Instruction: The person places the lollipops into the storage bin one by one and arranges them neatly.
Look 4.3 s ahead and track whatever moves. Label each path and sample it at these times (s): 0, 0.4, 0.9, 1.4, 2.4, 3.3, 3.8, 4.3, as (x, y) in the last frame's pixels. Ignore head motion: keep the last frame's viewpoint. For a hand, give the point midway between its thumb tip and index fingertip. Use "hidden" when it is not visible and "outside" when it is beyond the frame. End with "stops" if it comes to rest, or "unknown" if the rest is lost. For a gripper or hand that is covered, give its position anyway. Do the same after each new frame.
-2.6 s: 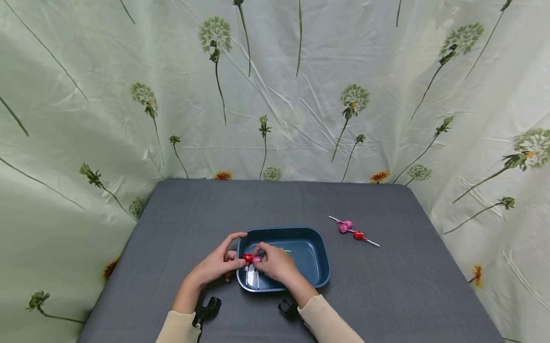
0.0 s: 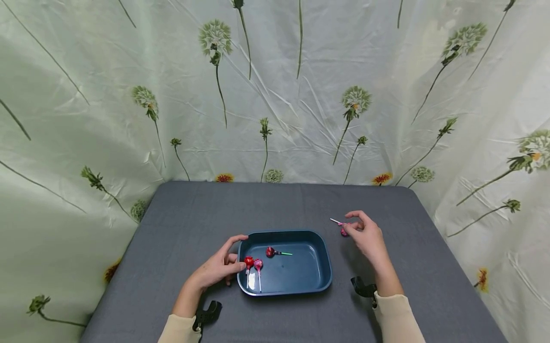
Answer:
red lollipop: (363, 240) (363, 240) (363, 240) (362, 239) (363, 239) (354, 234) (343, 230) (329, 229)
right hand: (344, 222) (355, 220) (363, 223) (363, 232) (359, 239) (352, 232) (343, 227) (327, 226)

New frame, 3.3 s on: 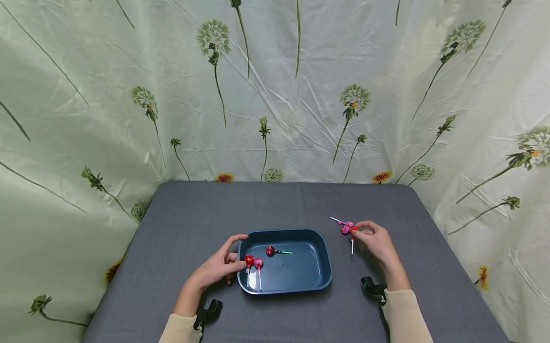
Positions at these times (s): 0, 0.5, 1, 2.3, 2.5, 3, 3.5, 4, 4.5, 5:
red lollipop: (353, 232) (343, 228) (328, 227) (291, 240) (286, 242) (276, 248) (270, 253) (269, 258) (268, 261) (268, 263)
right hand: (352, 231) (342, 226) (326, 225) (289, 238) (284, 241) (274, 247) (267, 252) (266, 257) (264, 261) (264, 264)

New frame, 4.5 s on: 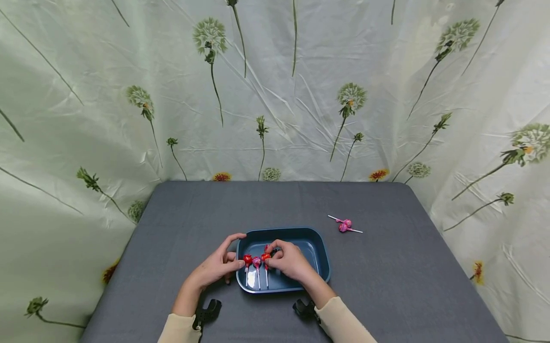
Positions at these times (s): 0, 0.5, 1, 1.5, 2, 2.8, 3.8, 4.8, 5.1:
right hand: (262, 260) (263, 263) (263, 264) (263, 263) (265, 252) (305, 224) (336, 222) (340, 229) (340, 229)

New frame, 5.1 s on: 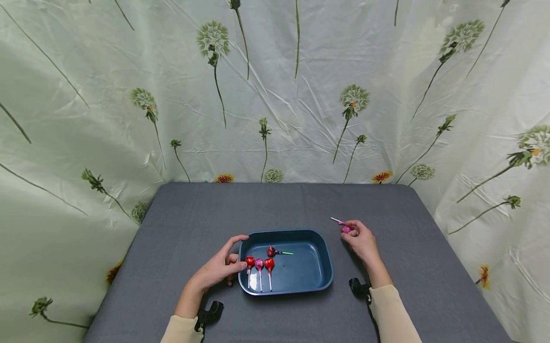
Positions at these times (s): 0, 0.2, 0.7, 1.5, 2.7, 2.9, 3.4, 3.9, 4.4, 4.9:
pink lollipop: (346, 231) (346, 230) (346, 229) (345, 230) (328, 231) (327, 230) (318, 230) (304, 237) (297, 244) (290, 253)
right hand: (343, 231) (343, 231) (343, 231) (343, 232) (327, 232) (325, 231) (315, 233) (301, 238) (294, 244) (287, 252)

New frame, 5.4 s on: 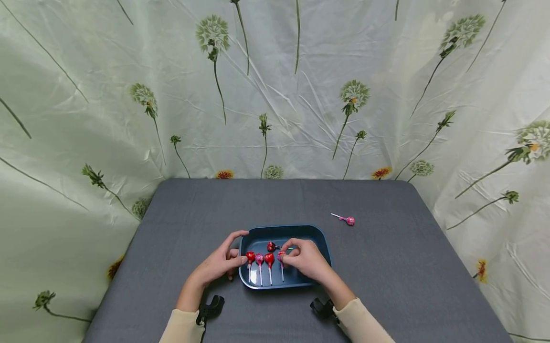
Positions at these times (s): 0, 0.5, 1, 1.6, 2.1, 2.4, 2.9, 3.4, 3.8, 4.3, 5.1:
right hand: (279, 257) (277, 259) (278, 262) (277, 261) (283, 250) (292, 240) (310, 227) (323, 222) (337, 220) (349, 222) (350, 219)

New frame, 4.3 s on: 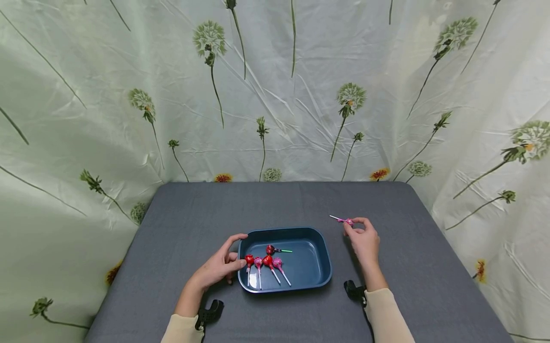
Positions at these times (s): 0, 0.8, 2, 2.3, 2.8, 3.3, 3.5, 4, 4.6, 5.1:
pink lollipop: (347, 222) (346, 221) (346, 222) (346, 224) (345, 223) (343, 221) (342, 219) (331, 220) (308, 233) (295, 244)
right hand: (347, 224) (349, 221) (347, 222) (347, 222) (344, 223) (341, 219) (339, 217) (328, 220) (306, 232) (291, 244)

